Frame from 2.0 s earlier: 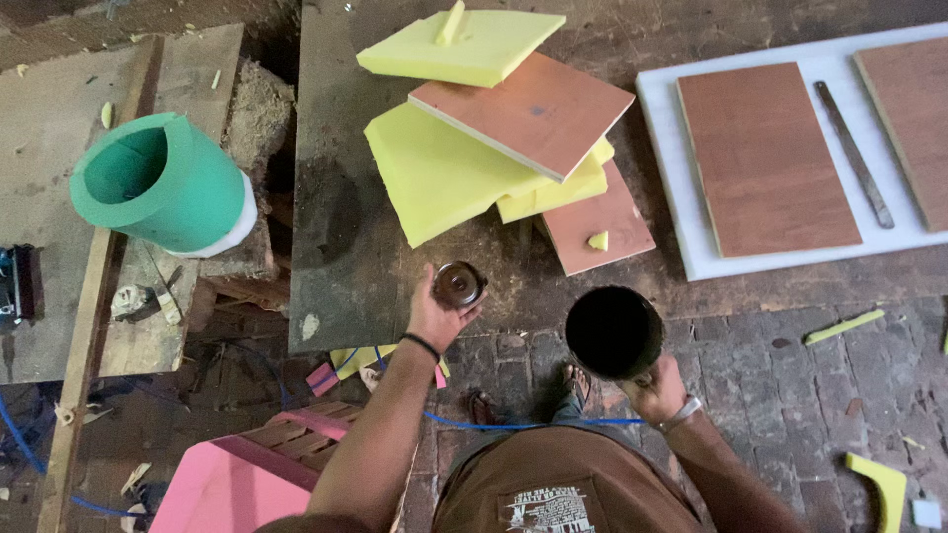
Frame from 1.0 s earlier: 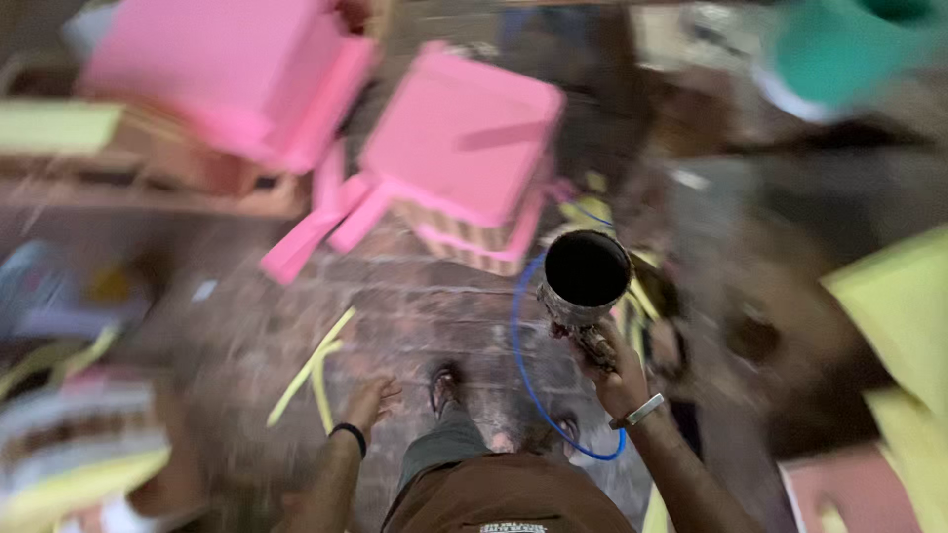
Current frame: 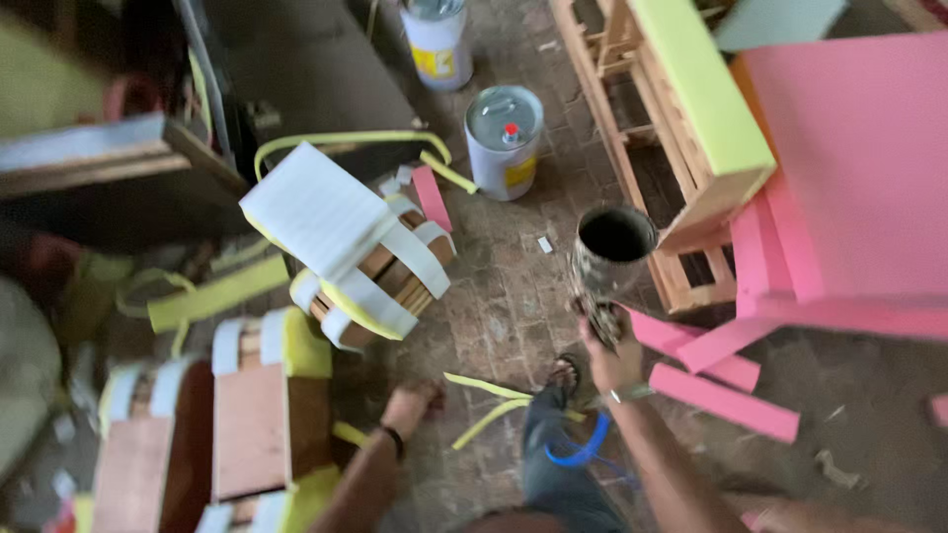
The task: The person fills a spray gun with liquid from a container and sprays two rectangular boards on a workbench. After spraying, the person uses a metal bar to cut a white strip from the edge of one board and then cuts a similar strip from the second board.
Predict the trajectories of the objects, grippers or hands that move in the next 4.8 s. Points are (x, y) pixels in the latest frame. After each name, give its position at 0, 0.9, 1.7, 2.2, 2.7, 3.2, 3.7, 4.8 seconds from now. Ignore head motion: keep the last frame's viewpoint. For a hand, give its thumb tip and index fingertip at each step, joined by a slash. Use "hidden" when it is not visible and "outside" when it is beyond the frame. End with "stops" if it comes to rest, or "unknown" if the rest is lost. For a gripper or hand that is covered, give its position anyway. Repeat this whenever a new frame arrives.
metal spray gun: (607, 269) (537, 192) (555, 101) (548, 120) (550, 135) (562, 136) (563, 136) (558, 128)
white metal drum with spout: (504, 141) (504, 141) (504, 141) (506, 60) (509, 58) (507, 31) outside outside
small red cap: (511, 132) (511, 132) (505, 11) outside (512, 3) stops
left hand: (437, 384)/(444, 390) (468, 165)/(476, 148) (500, 30)/(503, 33) (498, 5)/(500, 15) (511, 14)/(508, 26) (512, 16)/(512, 31) (515, 18)/(514, 31) (502, 24)/(509, 26)
right hand: (585, 324)/(598, 313) (547, 232)/(553, 215) (562, 130)/(573, 118) (555, 149)/(569, 138) (562, 166)/(570, 159) (573, 172)/(580, 160) (583, 160)/(586, 152) (580, 154)/(588, 139)

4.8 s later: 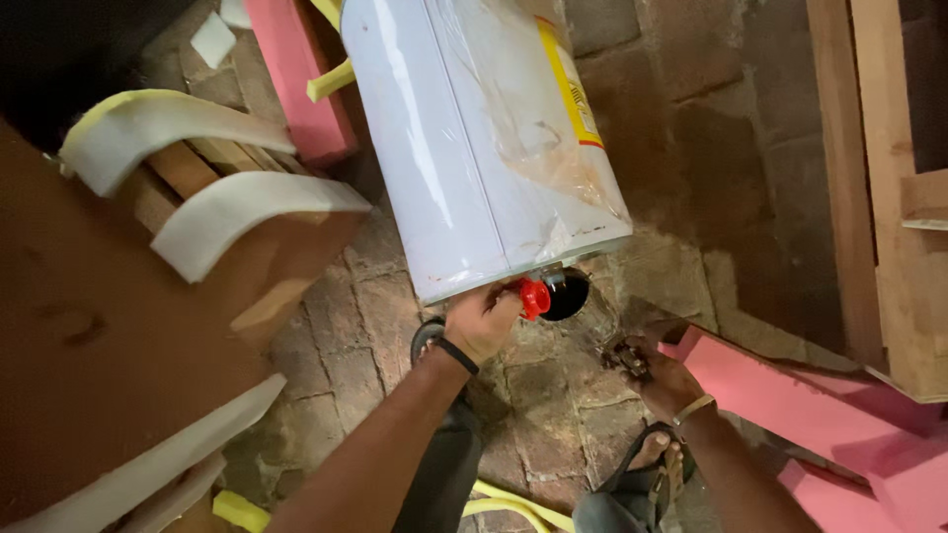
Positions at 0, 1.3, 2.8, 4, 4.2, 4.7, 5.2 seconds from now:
metal spray gun: (590, 321) (566, 296) (573, 306) (284, 328) (202, 441) outside outside
white metal drum with spout: (481, 141) (419, 180) (386, 208) (386, 208) hidden hidden hidden
small red cap: (533, 298) (418, 185) (433, 214) hidden hidden hidden hidden
blue air hose: hidden hidden (669, 499) hidden hidden outside outside
left hand: (517, 296)/(524, 277) (409, 188)/(408, 183) (426, 259)/(442, 223) outside outside outside outside
right hand: (628, 378)/(634, 343) (594, 344)/(588, 315) (589, 378)/(598, 337) (347, 374)/(324, 358) (279, 455)/(246, 445) outside outside

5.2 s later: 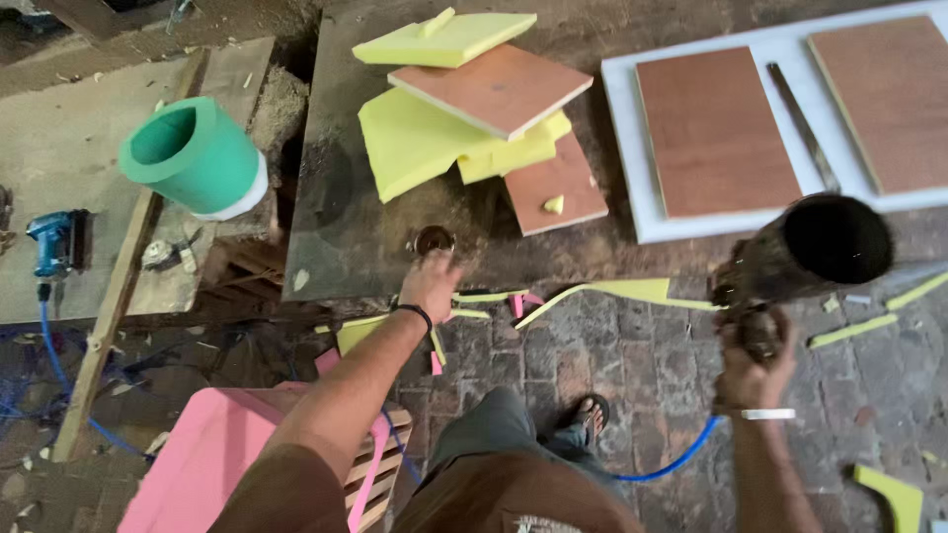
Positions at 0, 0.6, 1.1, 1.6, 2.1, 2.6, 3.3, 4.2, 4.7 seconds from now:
metal spray gun: (792, 264) (733, 250) (721, 251) (697, 257) (682, 259) (720, 244) (724, 226) (738, 206) (731, 205)
round metal spray gun lid: (434, 241) (435, 284) (428, 294) (690, 142) (710, 177) (768, 175) (709, 201) (800, 145) (726, 173)
blue air hose: (667, 468) (656, 423) (649, 420) (636, 420) (631, 415) (728, 414) (822, 392) (829, 379) (821, 371)
left hand: (453, 296)/(456, 260) (465, 267)/(431, 260) (453, 296)/(434, 250) (687, 184)/(661, 147) (711, 225)/(683, 185) (759, 217)/(791, 135) (846, 85)/(799, 120) (829, 88)/(783, 84) (773, 76)/(709, 72)
right hand: (732, 329)/(769, 307) (690, 300)/(714, 283) (679, 301)/(708, 285) (659, 306)/(688, 283) (651, 298)/(683, 278) (712, 300)/(721, 268) (745, 278)/(750, 246) (748, 261)/(750, 228) (746, 259)/(750, 224)

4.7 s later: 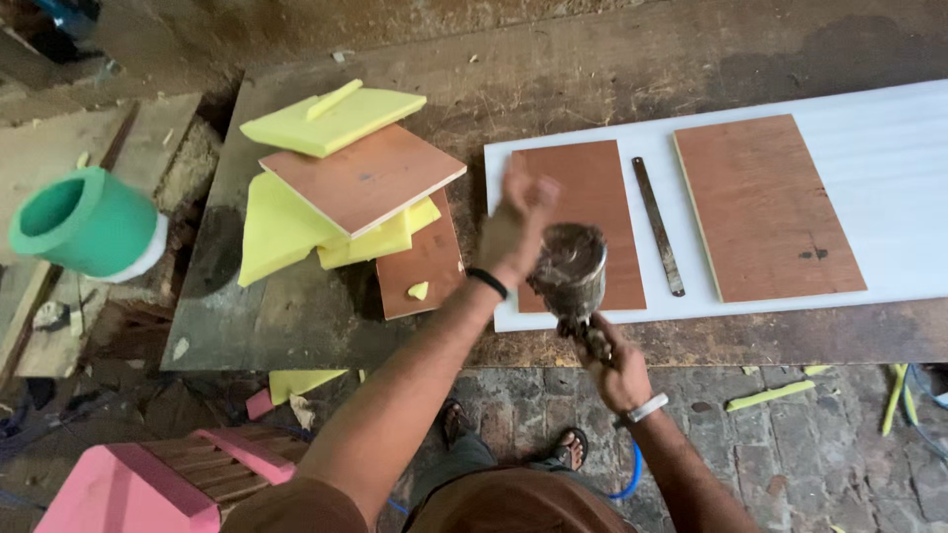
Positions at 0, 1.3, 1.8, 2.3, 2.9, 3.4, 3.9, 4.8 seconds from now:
metal spray gun: (573, 287) (698, 293) outside outside outside (211, 337) (445, 193) (497, 60)
round metal spray gun lid: (567, 255) (741, 273) outside outside outside (183, 307) (455, 128) (510, 2)
blue air hose: (634, 477) (542, 432) outside outside outside (248, 497) (327, 476) (453, 273)
left hand: (542, 183)/(516, 164) (529, 359)/(535, 354) outside outside outside (330, 386)/(314, 380) (486, 444)/(494, 440) (426, 310)/(429, 306)
right hand: (581, 346)/(593, 307) (638, 325)/(666, 319) outside outside outside (257, 384)/(232, 351) (436, 265)/(443, 246) (482, 123)/(485, 121)

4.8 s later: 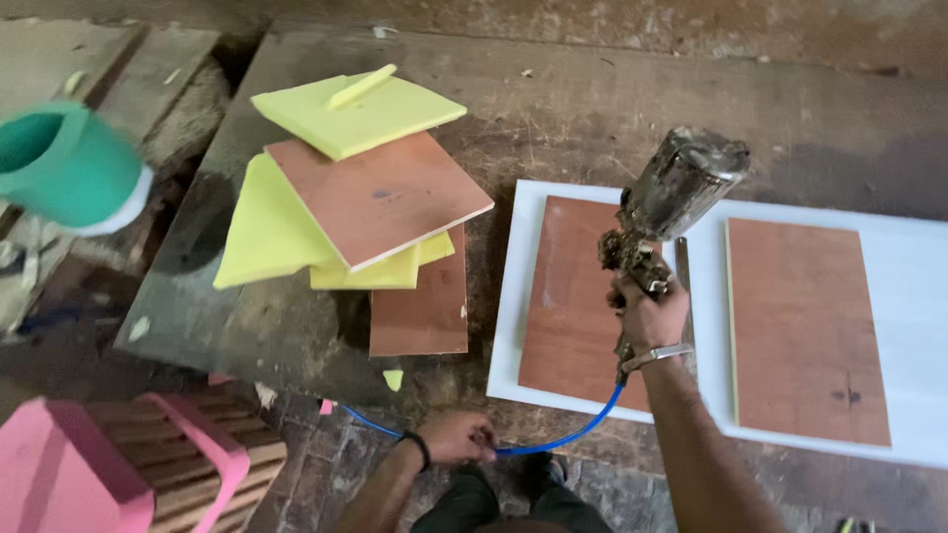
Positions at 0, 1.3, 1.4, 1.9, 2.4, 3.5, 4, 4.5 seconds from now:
metal spray gun: (664, 210) (720, 386) (713, 382) (710, 321) (706, 349) (797, 385) (936, 386) outside
round metal spray gun lid: (708, 151) (765, 348) (763, 344) (781, 273) (765, 309) (879, 343) outside outside
blue air hose: (541, 447) outside outside outside outside outside outside (640, 499)
left hand: (490, 462)/(490, 447) outside/(515, 511) outside/(515, 515) (502, 527)/(499, 509) (497, 529)/(500, 514) outside/(533, 524) (522, 517)/(513, 500) (563, 488)/(551, 474)
right hand: (621, 279)/(624, 274) (670, 455)/(678, 436) (665, 451)/(665, 446) (650, 389)/(658, 373) (652, 425)/(663, 400) (735, 456)/(736, 443) (847, 440)/(861, 424) (864, 349)/(884, 321)

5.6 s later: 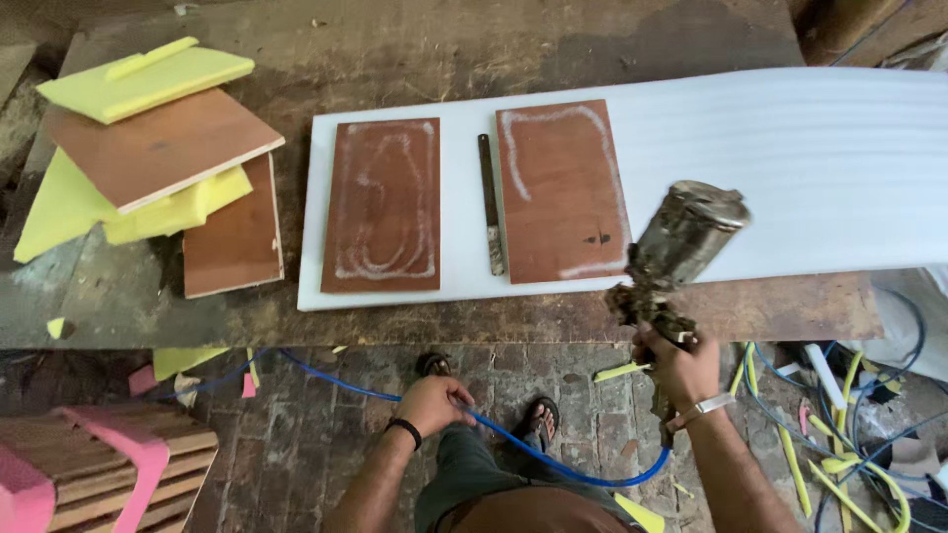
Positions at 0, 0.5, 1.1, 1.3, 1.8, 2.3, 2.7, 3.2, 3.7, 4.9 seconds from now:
metal spray gun: (671, 255) (674, 178) (713, 180) (718, 212) (741, 192) (673, 237) (470, 236) (160, 250) (140, 248) (130, 261)
round metal spray gun lid: (708, 204) (724, 117) (776, 119) (769, 150) (816, 126) (708, 176) (491, 182) (147, 211) (129, 216) (116, 229)
blue air hose: (518, 444) (487, 418) (500, 399) (509, 411) (511, 410) (479, 447) (334, 451) (150, 447) (135, 436) (170, 429)
left hand: (474, 425)/(467, 408) (457, 424)/(448, 414) (465, 402)/(456, 391) (474, 403)/(469, 391) (473, 407)/(466, 394) (458, 448)/(450, 430) (325, 448)/(319, 435) (129, 456)/(136, 447) (108, 418)/(110, 414) (151, 300)/(148, 306)
right hand: (647, 329)/(648, 326) (631, 261)/(639, 238) (667, 267)/(686, 233) (677, 292)/(690, 266) (682, 272)/(705, 239) (638, 311)/(646, 300) (447, 309)/(471, 272) (169, 312)/(186, 275) (143, 293)/(164, 265) (415, 308)/(423, 303)

